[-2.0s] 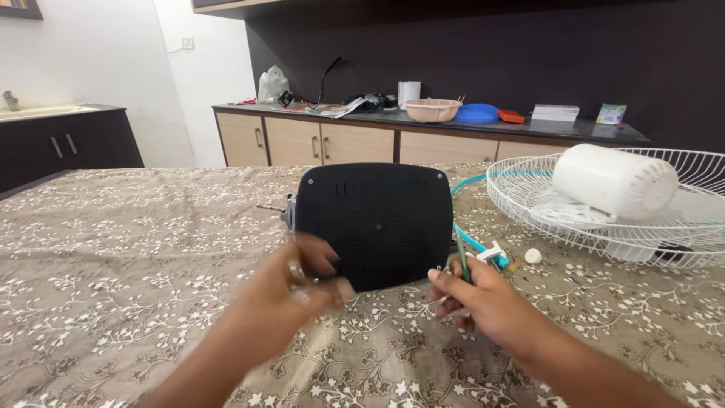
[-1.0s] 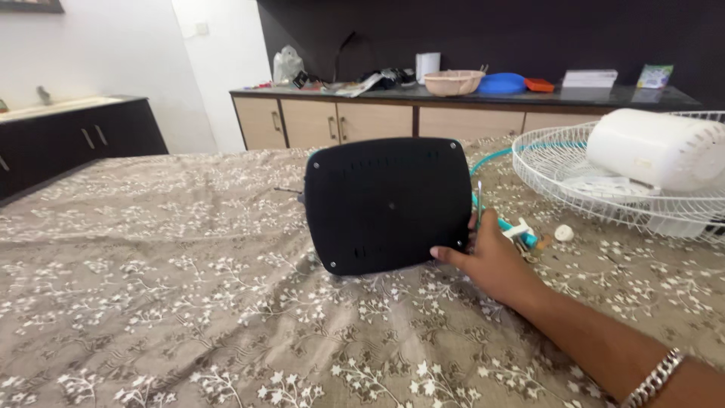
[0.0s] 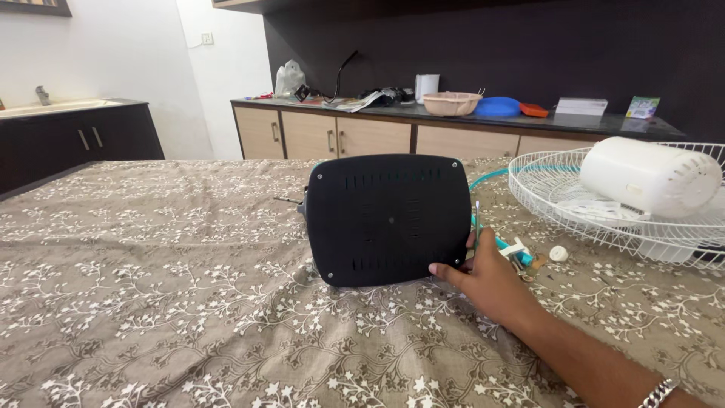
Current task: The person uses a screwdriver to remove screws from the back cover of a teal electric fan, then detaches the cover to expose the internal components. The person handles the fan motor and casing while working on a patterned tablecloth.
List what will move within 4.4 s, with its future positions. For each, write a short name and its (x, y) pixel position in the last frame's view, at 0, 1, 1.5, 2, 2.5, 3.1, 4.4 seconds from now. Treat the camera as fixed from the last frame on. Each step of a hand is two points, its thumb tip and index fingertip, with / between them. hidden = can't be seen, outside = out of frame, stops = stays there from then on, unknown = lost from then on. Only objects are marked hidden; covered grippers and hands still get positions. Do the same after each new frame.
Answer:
green screwdriver: (477, 229) (404, 222) (363, 165) (358, 189) (355, 193) (355, 190) (320, 199)
left hand: (375, 277)/(364, 260) (335, 197)/(305, 170) (343, 206)/(315, 176) (338, 204)/(321, 177) (334, 203)/(320, 180) (329, 201)/(321, 180) (325, 200)/(322, 192)
right hand: (434, 266)/(465, 246) (403, 229)/(413, 213) (360, 169)/(374, 149) (352, 197)/(365, 178) (351, 200)/(360, 183) (347, 199)/(358, 178) (313, 210)/(305, 183)

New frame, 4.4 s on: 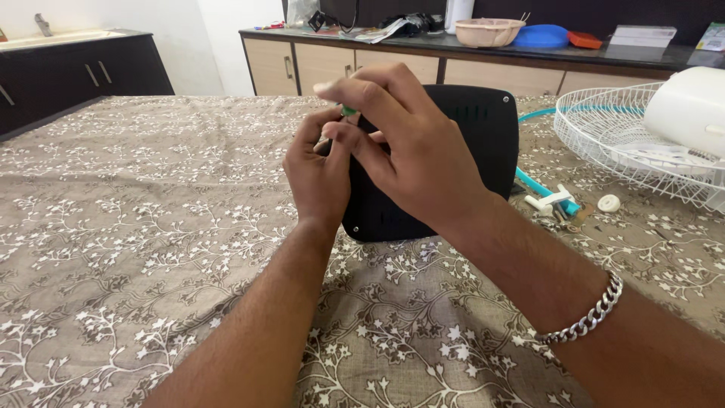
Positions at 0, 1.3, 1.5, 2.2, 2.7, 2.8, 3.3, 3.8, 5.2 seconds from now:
green screwdriver: (348, 111) hidden hidden (346, 99) (354, 125) hidden hidden hidden hidden
left hand: (347, 125)/(344, 116) (340, 132)/(339, 125) (340, 129)/(342, 130) (341, 133)/(342, 128) (346, 130)/(334, 107) (345, 131)/(332, 103) (341, 131)/(338, 112) stops
right hand: (339, 127)/(329, 88) (328, 154)/(307, 128) (329, 136)/(308, 111) (338, 139)/(323, 111) (335, 133)/(324, 98) (333, 134)/(319, 102) (350, 139)/(333, 113) (355, 132)/(332, 103) (352, 136)/(326, 107)

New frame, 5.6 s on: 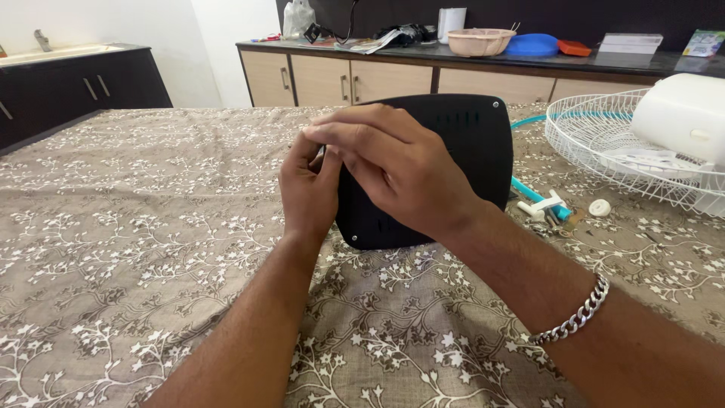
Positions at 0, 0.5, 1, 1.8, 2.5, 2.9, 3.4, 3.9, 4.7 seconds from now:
fan body with black base cover: (423, 171) (422, 171) (422, 171) (421, 172) (424, 174) (415, 169) (409, 169) stops
green screwdriver: hidden hidden hidden (338, 127) (375, 91) (387, 144) (376, 165) (369, 181) (425, 162)
small silver screw: hidden hidden hidden hidden hidden hidden hidden (321, 127) (374, 134)
left hand: (336, 143)/(335, 128) (336, 141)/(334, 125) (336, 145)/(334, 121) (334, 141)/(334, 127) (347, 132)/(341, 117) (334, 126)/(319, 133) (328, 124)/(308, 135) (335, 135)/(319, 116) (376, 146)/(367, 139)
right hand: (332, 152)/(312, 133) (346, 162)/(322, 140) (346, 162)/(323, 140) (332, 143)/(332, 100) (370, 108)/(365, 66) (359, 157)/(373, 155) (351, 189)/(357, 169) (348, 204)/(353, 187) (398, 129)/(377, 133)

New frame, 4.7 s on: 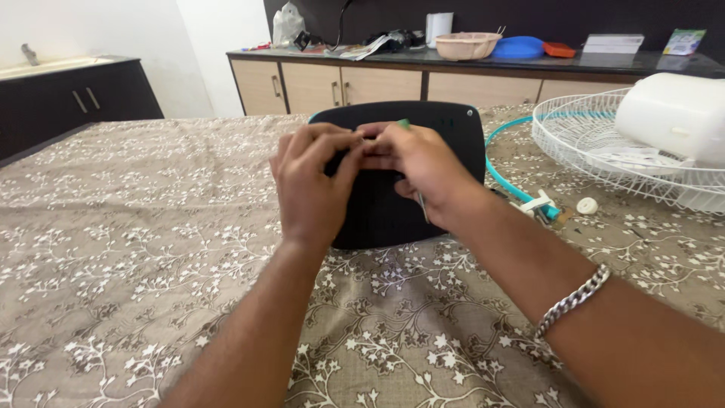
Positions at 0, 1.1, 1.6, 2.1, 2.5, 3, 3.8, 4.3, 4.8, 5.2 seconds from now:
fan body with black base cover: (397, 175) (397, 170) (412, 143) (394, 122) (368, 118) (361, 132) (382, 126) stops
green screwdriver: (412, 164) (495, 219) (497, 185) (512, 213) (507, 149) (506, 165) (502, 175) (501, 175) (492, 177) (488, 175)
left hand: (363, 149)/(355, 143) (357, 205)/(345, 192) (344, 157)/(346, 168) (418, 174)/(386, 157) (414, 162)/(377, 163) (424, 169)/(412, 165) (439, 175)/(414, 163) stops
right hand: (385, 133)/(365, 137) (465, 238)/(475, 230) (473, 179)/(471, 193) (499, 168)/(480, 166) (518, 151)/(515, 161) (502, 170)/(507, 155) (488, 180)/(506, 167) (487, 180)/(504, 169) (474, 185)/(500, 156) (475, 183)/(471, 146)

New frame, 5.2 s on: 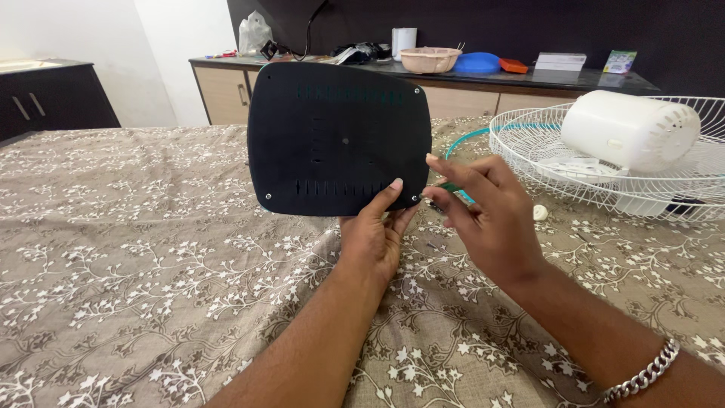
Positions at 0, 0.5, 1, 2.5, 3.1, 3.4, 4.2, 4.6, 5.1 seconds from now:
fan body with black base cover: (342, 141) (338, 140) (330, 143) (358, 148) (374, 145) stops
green screwdriver: (446, 187) (438, 191) (424, 193) (455, 206) (444, 212) (447, 210) (447, 210) (443, 214) (454, 226)
small silver screw: (415, 198) (413, 195) (404, 196) hidden (421, 220) (420, 223) hidden hidden hidden
left hand: (398, 185)/(374, 175) (395, 183)/(376, 174) (394, 184)/(374, 177) (409, 200)/(397, 192) (413, 210)/(392, 196) (414, 208)/(391, 192) (415, 209)/(393, 193) (414, 209)/(393, 193) (367, 173)/(375, 182)
right hand: (434, 195)/(428, 159) (429, 202)/(420, 189) (427, 200)/(418, 187) (420, 212)/(436, 213) (424, 225)/(435, 220) (425, 230)/(439, 217) (423, 226)/(441, 220) (422, 227)/(434, 217) (440, 251)/(446, 239)

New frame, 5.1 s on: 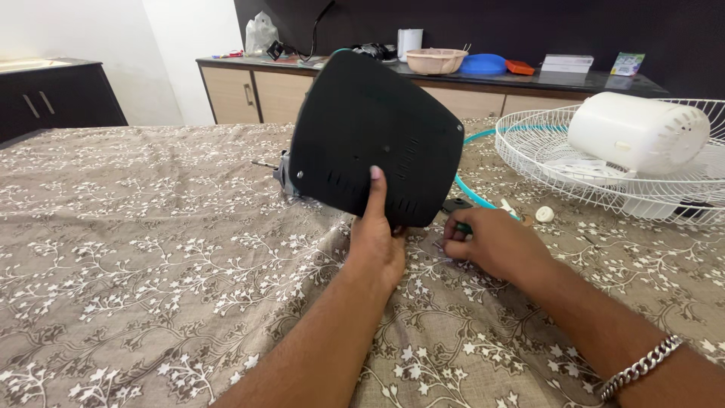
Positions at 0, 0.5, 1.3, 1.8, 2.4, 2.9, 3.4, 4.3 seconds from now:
fan body with black base cover: (381, 144) (383, 140) (366, 134) (374, 138) (351, 128) (358, 132) (374, 135) (373, 136)
green screwdriver: (462, 228) (466, 218) (463, 212) (485, 205) (408, 214) (424, 201) (426, 207) (413, 212)
left hand: (376, 173)/(383, 182) (356, 169)/(338, 176) (328, 165)/(322, 177) (344, 178)/(339, 183) (342, 173)/(359, 179) (370, 191)/(350, 185) (382, 196)/(361, 184) (382, 196)/(360, 185)
right hand: (448, 252)/(453, 241) (449, 222)/(449, 215) (440, 208)/(452, 158) (493, 183)/(485, 171) (420, 217)/(405, 205) (411, 214)/(410, 202) (419, 218)/(415, 208) (411, 222)/(413, 195)

